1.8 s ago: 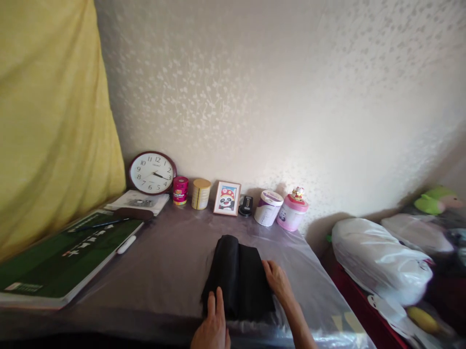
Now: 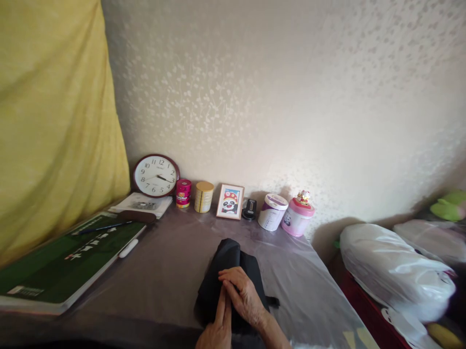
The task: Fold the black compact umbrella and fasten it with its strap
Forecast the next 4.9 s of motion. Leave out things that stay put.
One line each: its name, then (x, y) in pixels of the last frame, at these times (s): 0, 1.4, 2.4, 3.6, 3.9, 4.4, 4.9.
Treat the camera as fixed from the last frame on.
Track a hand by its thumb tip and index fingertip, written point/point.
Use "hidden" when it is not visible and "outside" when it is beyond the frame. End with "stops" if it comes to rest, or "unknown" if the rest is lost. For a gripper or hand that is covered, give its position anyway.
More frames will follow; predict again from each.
left hand: (216, 336)/(231, 295) (219, 332)/(219, 288) (218, 338)/(220, 291) (218, 337)/(230, 294) (216, 336)/(226, 293) (217, 334)/(223, 292) (216, 326)/(215, 287)

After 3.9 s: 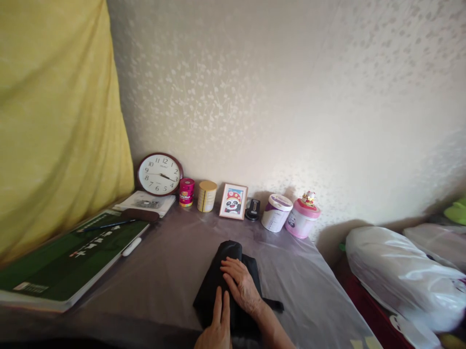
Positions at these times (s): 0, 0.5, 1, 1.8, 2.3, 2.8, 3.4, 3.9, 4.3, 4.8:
left hand: (218, 340)/(229, 295) (219, 338)/(226, 295) (219, 330)/(218, 289) (215, 325)/(213, 286) (213, 320)/(210, 285) (213, 317)/(210, 284) (212, 329)/(213, 289) (213, 340)/(217, 296) (211, 336)/(212, 306) (207, 332)/(224, 296)
right hand: (226, 275)/(219, 270) (230, 244)/(225, 241) (266, 263)/(262, 268) (259, 261)/(256, 272) (261, 262)/(258, 268) (258, 256)/(254, 267) (254, 247)/(252, 257) (229, 242)/(227, 245) (221, 253)/(217, 257) (218, 288)/(208, 286)

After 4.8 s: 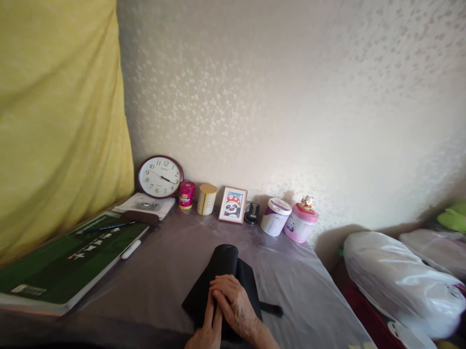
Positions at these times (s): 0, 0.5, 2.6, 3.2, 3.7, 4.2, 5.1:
black compact umbrella: (224, 285) (223, 288) (222, 288) (224, 292) (222, 291) (218, 294) (215, 300)
left hand: (206, 337)/(224, 299) (204, 336)/(218, 296) (197, 337)/(197, 295) (202, 346)/(200, 297) (205, 348)/(204, 300) outside/(204, 311) outside/(208, 300)
right hand: (218, 291)/(208, 289) (222, 252)/(215, 252) unknown

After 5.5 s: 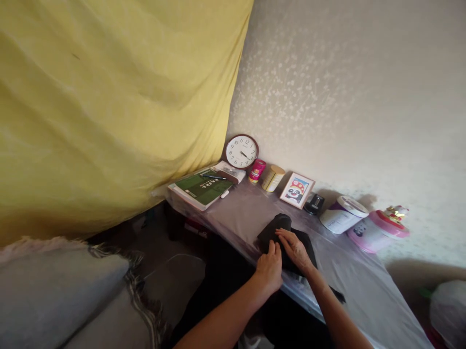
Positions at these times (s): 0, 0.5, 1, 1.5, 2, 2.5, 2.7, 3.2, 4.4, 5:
left hand: (274, 275)/(278, 243) (269, 273)/(277, 245) (273, 266)/(276, 245) (274, 266)/(277, 245) (271, 267)/(276, 250) (274, 268)/(276, 255) (277, 269)/(284, 253) (273, 266)/(279, 245) (274, 263)/(275, 241) (271, 256)/(269, 237)
right hand: (281, 237)/(276, 233) (276, 219)/(271, 221) (310, 230)/(305, 231) (308, 245)/(305, 246) (281, 226)/(280, 223) (276, 228)/(273, 226) (273, 231)/(268, 232) (284, 235)/(277, 231) (312, 250)/(305, 253) (309, 243)/(304, 250)

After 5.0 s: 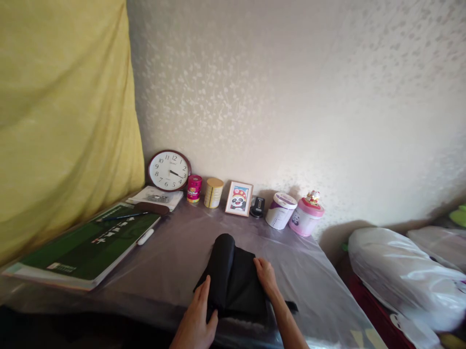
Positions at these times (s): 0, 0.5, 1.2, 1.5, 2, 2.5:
left hand: (210, 307)/(208, 276) (211, 315)/(212, 279) (212, 316)/(208, 287) (216, 316)/(221, 288) (215, 312)/(214, 286) (210, 317)/(216, 283)
right hand: (255, 256)/(252, 267) (238, 237)/(234, 244) (216, 249)/(216, 247) (215, 252)/(212, 252) (215, 253)/(211, 252) (218, 275)/(210, 272)

